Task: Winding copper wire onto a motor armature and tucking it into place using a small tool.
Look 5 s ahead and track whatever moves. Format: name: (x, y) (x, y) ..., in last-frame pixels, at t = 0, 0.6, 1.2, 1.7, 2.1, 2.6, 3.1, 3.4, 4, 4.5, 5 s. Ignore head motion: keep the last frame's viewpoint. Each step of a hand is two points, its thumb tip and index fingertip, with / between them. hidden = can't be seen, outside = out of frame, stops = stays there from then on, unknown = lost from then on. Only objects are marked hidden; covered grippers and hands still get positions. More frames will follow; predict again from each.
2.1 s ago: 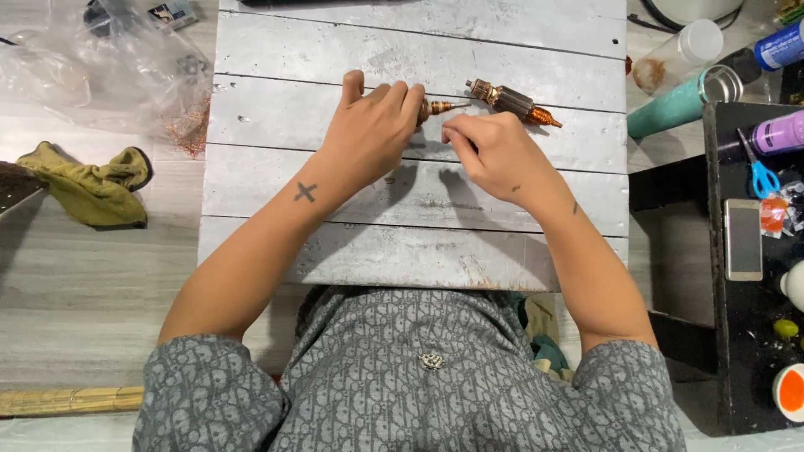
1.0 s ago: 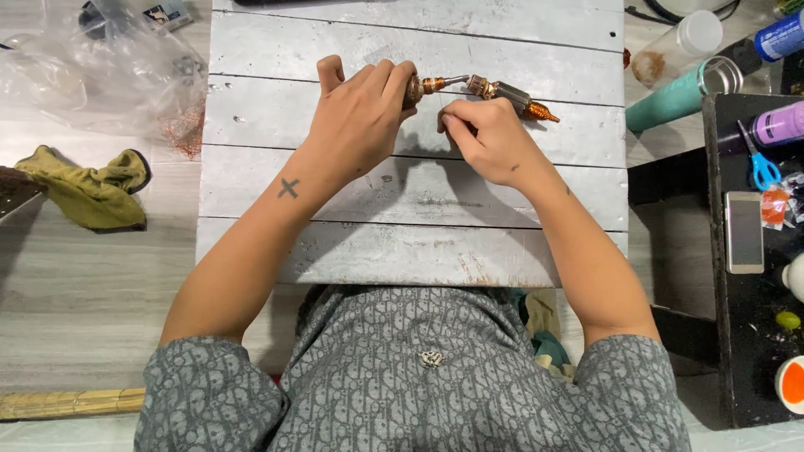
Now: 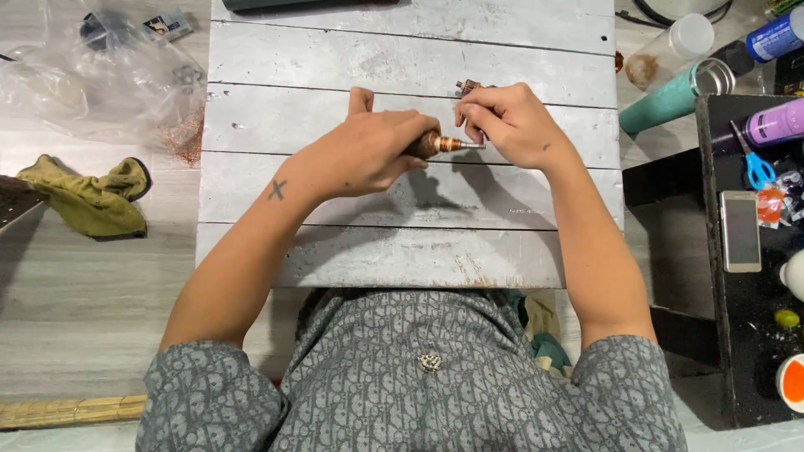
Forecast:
motor armature with long bare shaft: (410, 143) (408, 134) (403, 112) (388, 109) (417, 154) (400, 112) (404, 152) (402, 130) (420, 141) (409, 159) (406, 168)
left hand: (421, 160)/(432, 135) (423, 154)/(421, 131) (415, 132)/(415, 101) (385, 120)/(393, 102) (428, 170)/(429, 145) (409, 126)/(406, 95) (414, 163)/(418, 143) (417, 144)/(425, 96) (435, 159)/(453, 117) (424, 178)/(428, 152) (422, 193)/(425, 154)
right hand: (470, 110)/(463, 131) (452, 130)/(440, 140) (447, 127)/(443, 150) (450, 125)/(446, 138) (465, 107)/(465, 123) (453, 129)/(457, 150) (462, 129)/(456, 145) (452, 137)/(444, 149) (466, 123)/(462, 145) (465, 134)/(441, 138) (456, 165)/(443, 160)

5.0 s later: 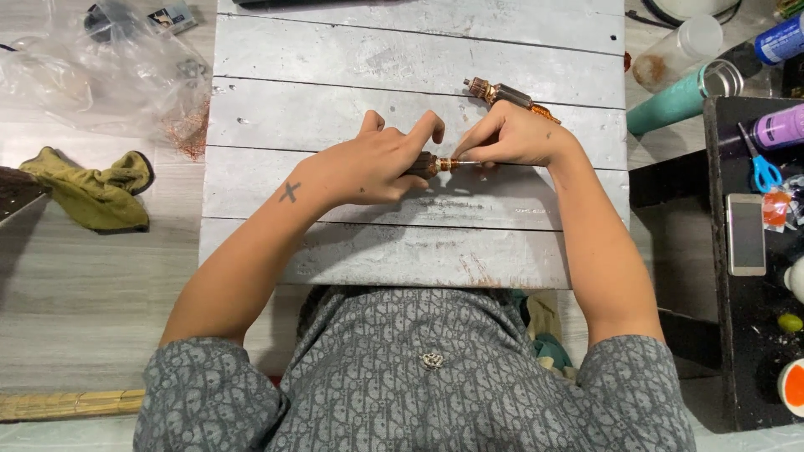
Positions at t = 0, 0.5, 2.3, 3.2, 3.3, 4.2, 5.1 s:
motor armature with long bare shaft: (412, 164) (409, 157) (397, 153) stops
left hand: (428, 190)/(431, 151) (412, 177)/(424, 136) (341, 29)/(325, 65) (400, 84)/(396, 54) (411, 99)/(405, 63) (391, 67)/(349, 108) (358, 103)/(377, 91)
right hand: (462, 163)/(449, 158) (454, 156)/(449, 152) (647, 246)/(600, 223) (550, 339)/(583, 326) (565, 297)/(590, 285) (495, 98)/(509, 42) (481, 163)/(430, 164)

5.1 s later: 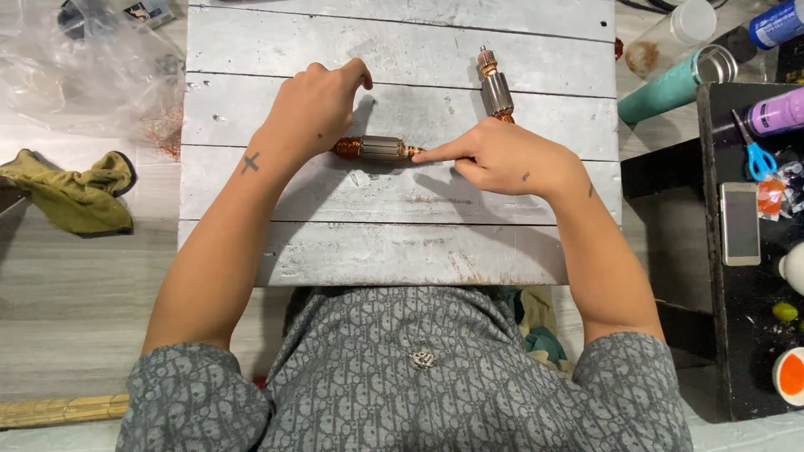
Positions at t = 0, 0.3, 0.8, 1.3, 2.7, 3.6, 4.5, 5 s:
left hand: (338, 98)/(358, 86) (322, 102)/(357, 95) (347, 98)/(359, 98) (351, 101)/(356, 100) (348, 81)/(350, 100) (360, 88)/(352, 99) (312, 50)/(322, 104) (310, 25)/(336, 26)
right hand: (466, 159)/(414, 161) (471, 155)/(424, 159) (510, 112)/(477, 118) (541, 83)/(506, 91) (534, 112)/(493, 111) (478, 101)/(509, 58) (548, 57)/(527, 78) (569, 40)/(546, 67)

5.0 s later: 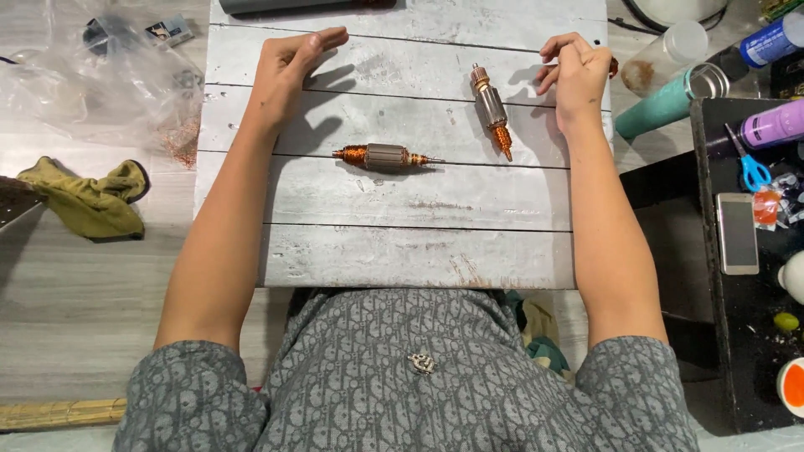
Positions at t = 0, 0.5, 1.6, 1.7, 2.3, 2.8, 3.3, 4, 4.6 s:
motor armature with tapered copper winding: (490, 108) (490, 108) (480, 99) (473, 109) (461, 146) (467, 155) (472, 154) (465, 139) (459, 131)
left hand: (322, 37)/(345, 40) (316, 50)/(283, 79) (371, 72)/(385, 47) (394, 88)/(403, 44) (412, 115)/(415, 97) (404, 115)/(407, 104) (400, 110)/(406, 109) (379, 100)/(390, 104) (391, 95)/(390, 93)
right hand: (563, 54)/(542, 79) (520, 95)/(483, 88) (465, 112)/(476, 88) (459, 122)/(465, 95) (460, 153)/(443, 150) (473, 158)/(444, 166) (475, 153)/(450, 169) (470, 141)/(455, 160) (461, 133)/(459, 158)

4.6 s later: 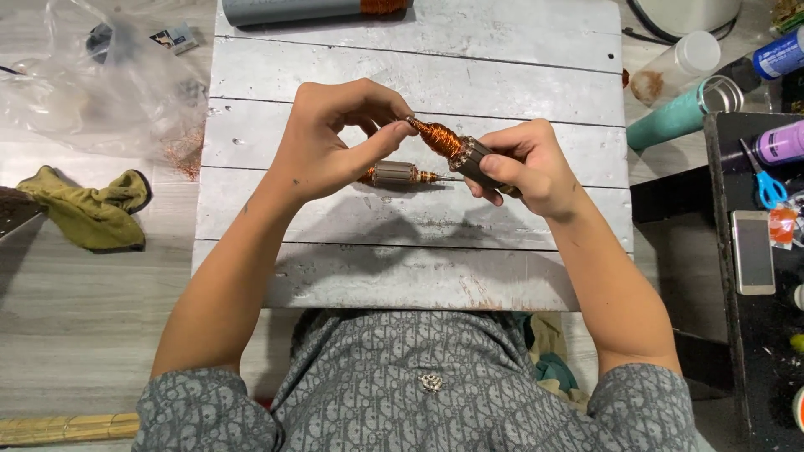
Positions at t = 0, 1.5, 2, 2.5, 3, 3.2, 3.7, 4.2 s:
motor armature with tapered copper winding: (477, 161) (481, 153) (489, 146) (502, 135) (513, 124) stops
thin copper wire strand: hidden (384, 110) (363, 85) (344, 68) (378, 89) (383, 112) (384, 113) (442, 109)
left hand: (409, 126)/(407, 123) (352, 70)/(348, 81) (289, 32)/(287, 36) outside/(187, 7) (297, 65)/(297, 69) (314, 106)/(314, 119) (316, 112)/(310, 118) (421, 114)/(425, 106)
right hand: (480, 163)/(476, 186) (482, 154)/(486, 180) (491, 147)/(480, 166) (507, 134)/(492, 153) (509, 134)/(498, 131) (507, 129)/(503, 112) (455, 130)/(453, 100) (449, 109)/(457, 117)

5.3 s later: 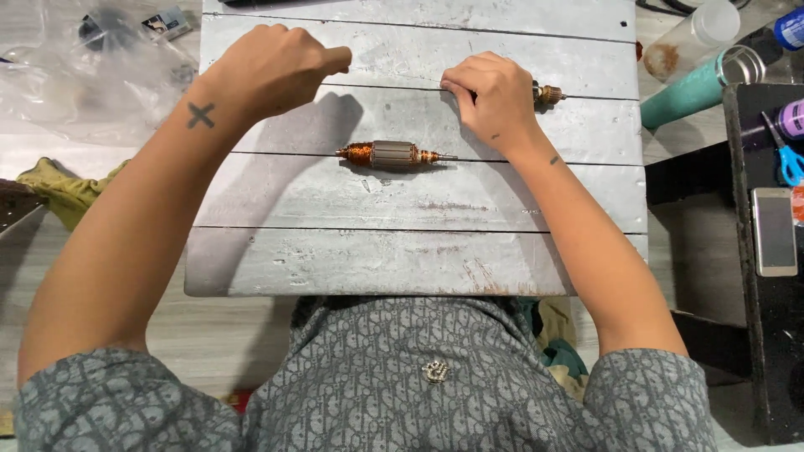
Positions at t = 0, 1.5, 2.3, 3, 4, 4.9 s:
thin copper wire strand: (396, 78) (420, 85) (376, 78) (324, 74) (434, 91) (333, 83)
left hand: (304, 59)/(330, 65) (404, 69)/(382, 48) (271, 59)/(293, 57) (179, 48)/(165, 48) (386, 81)/(386, 91) (196, 64)/(184, 75)

